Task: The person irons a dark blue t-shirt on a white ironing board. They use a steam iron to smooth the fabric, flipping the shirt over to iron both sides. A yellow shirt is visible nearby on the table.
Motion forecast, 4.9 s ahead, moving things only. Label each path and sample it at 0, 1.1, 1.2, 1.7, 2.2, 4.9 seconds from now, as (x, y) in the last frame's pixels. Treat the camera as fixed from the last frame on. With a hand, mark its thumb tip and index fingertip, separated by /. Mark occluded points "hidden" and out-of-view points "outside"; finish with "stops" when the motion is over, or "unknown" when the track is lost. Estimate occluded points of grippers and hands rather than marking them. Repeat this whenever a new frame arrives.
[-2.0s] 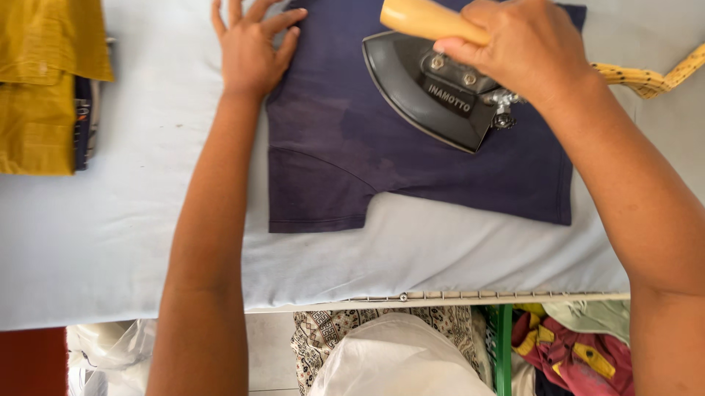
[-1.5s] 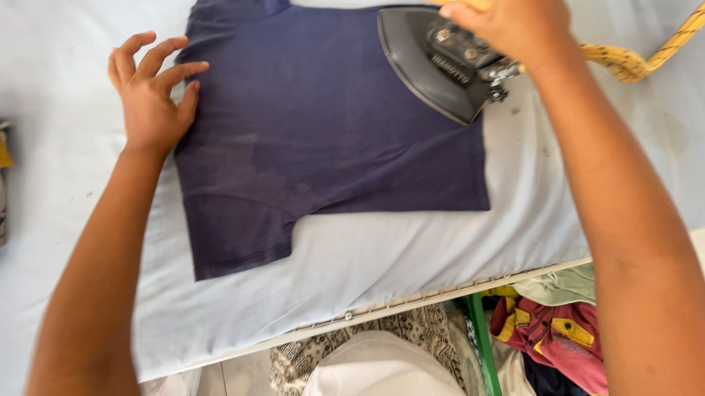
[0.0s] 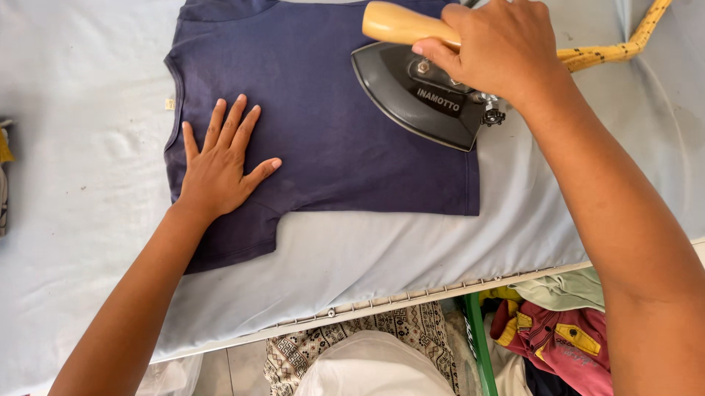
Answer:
steam iron with wooden handle: (427, 80) (457, 115) (451, 133) (465, 143) (480, 80) (327, 53)
left hand: (284, 160)/(256, 106) (208, 115)/(216, 93) (206, 115)/(213, 91) (301, 110)/(279, 59) (312, 120)/(294, 65) (193, 88)/(184, 56)
right hand: (422, 53)/(464, 45) (463, 103)/(501, 94) (460, 126)/(489, 107) (467, 126)/(509, 114) (494, 49)/(536, 57) (324, 17)/(352, 12)

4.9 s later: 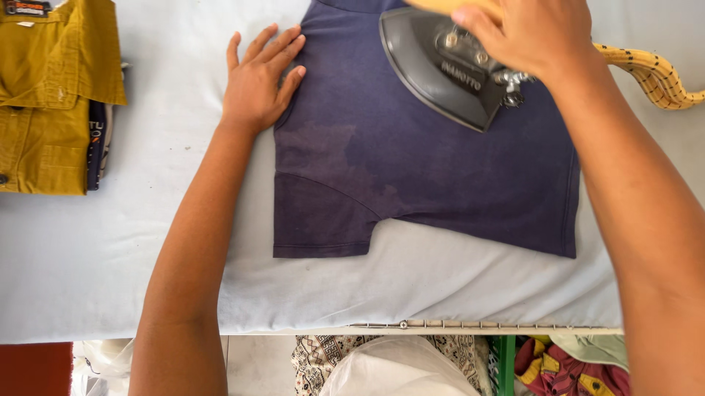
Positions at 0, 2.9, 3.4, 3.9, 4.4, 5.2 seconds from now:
steam iron with wooden handle: (452, 57) hidden (546, 85) (535, 157) (520, 228) (561, 165)
left hand: (304, 70)/(301, 38) (431, 189)/(431, 169) (531, 231)/(535, 231) (383, 126)/(374, 83) (366, 137)/(352, 91) (321, 106)/(316, 68)

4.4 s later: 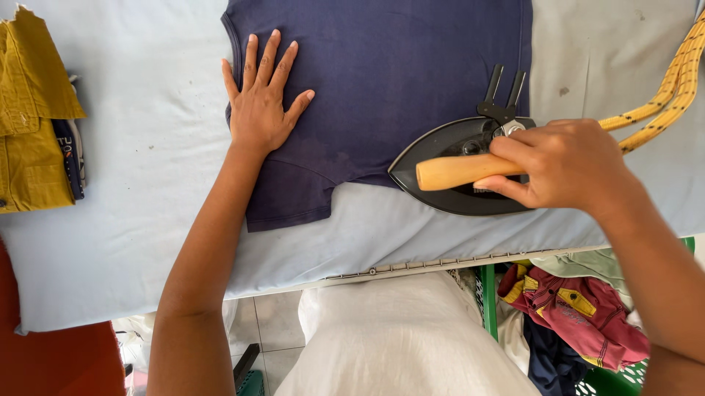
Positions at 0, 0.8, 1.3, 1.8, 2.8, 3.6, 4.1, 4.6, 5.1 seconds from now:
steam iron with wooden handle: (468, 167) (512, 96) (486, 69) (436, 69) (503, 41) (452, 16) (386, 11) outside (324, 25)
left hand: (316, 93)/(295, 45) (263, 67)/(251, 25) (258, 61)/(248, 30) (270, 67)/(254, 29) (251, 17)/outside (246, 12)/outside (247, 7)/(234, 9) (240, 5)/(229, 11) (236, 2)/(226, 2)
right hand: (478, 183)/(510, 158) (531, 81)/(568, 74) (500, 42)/(543, 52) (435, 33)/(476, 32) (528, 8)/outside outside outside outside outside

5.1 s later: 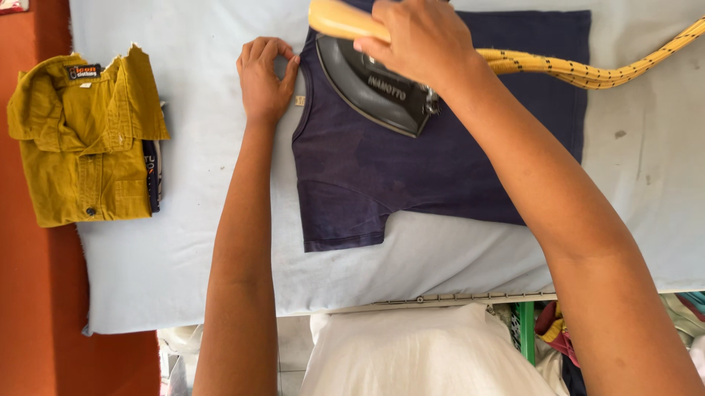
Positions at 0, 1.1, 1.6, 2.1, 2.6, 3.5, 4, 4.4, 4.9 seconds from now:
steam iron with wooden handle: (377, 75) (386, 135) (497, 136) (536, 151) (578, 168) (594, 100) (577, 60) (535, 62) (523, 72)
left hand: (298, 57)/(289, 57) (319, 144)/(298, 113) (309, 146)/(316, 119) (391, 124)/(383, 89) (386, 110)/(368, 67) (413, 88)/(388, 45) (413, 88)/(388, 45) (408, 90)/(385, 46) (317, 74)/(311, 45)
right hand: (358, 49)/(383, 33) (376, 128)/(396, 103) (491, 125)/(533, 103) unknown

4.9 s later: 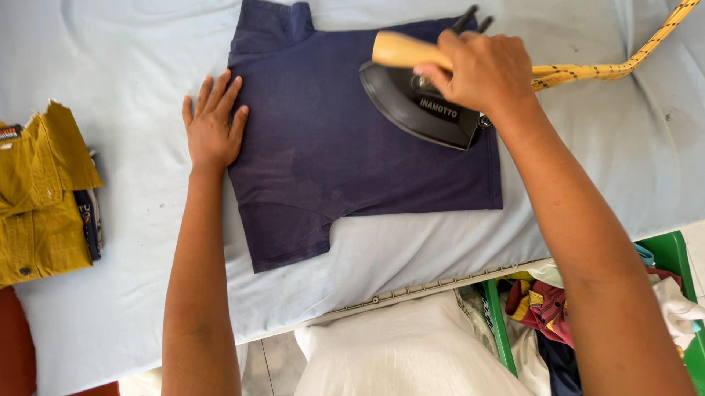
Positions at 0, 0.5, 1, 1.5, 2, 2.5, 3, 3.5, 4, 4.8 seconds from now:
steam iron with wooden handle: (425, 95) (450, 104) (452, 106) (401, 106) (356, 98) (320, 88) (357, 148) (343, 158) (472, 120) (517, 83)
right hand: (420, 67)/(457, 58) (442, 80)/(478, 73) (437, 83)/(472, 72) (378, 85)/(404, 74) (318, 78)/(351, 70) (274, 70)/(302, 56) (327, 163)/(349, 139) (319, 173)/(343, 150) (468, 107)/(498, 98) (540, 39)/(577, 46)

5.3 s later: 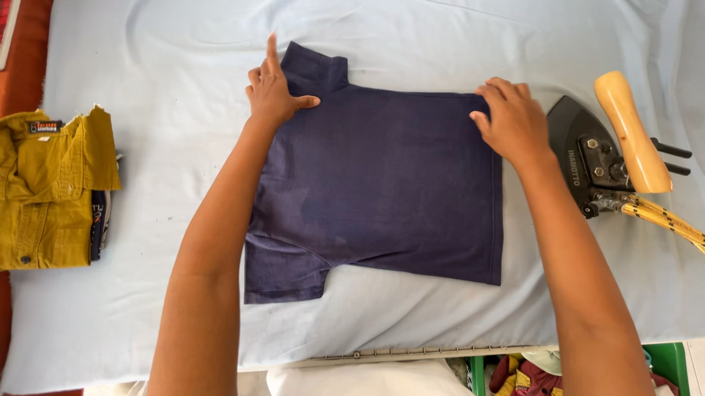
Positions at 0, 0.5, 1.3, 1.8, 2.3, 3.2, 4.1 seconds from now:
dark blue t-shirt: (372, 181) (367, 142) (386, 136) (385, 171) (383, 201) (388, 177) (388, 177)
left hand: (312, 106)/(273, 43) (290, 62)/(285, 47) (295, 220)/(295, 174) (276, 252)/(290, 230) (271, 294)/(279, 284) (272, 289)/(270, 269) (337, 180)/(336, 145)
right hand: (474, 119)/(483, 97) (481, 62)/(489, 53) (487, 208)/(483, 194) (494, 236)/(499, 239) (394, 301)/(393, 278) (356, 299)/(357, 284) (503, 243)/(525, 230)

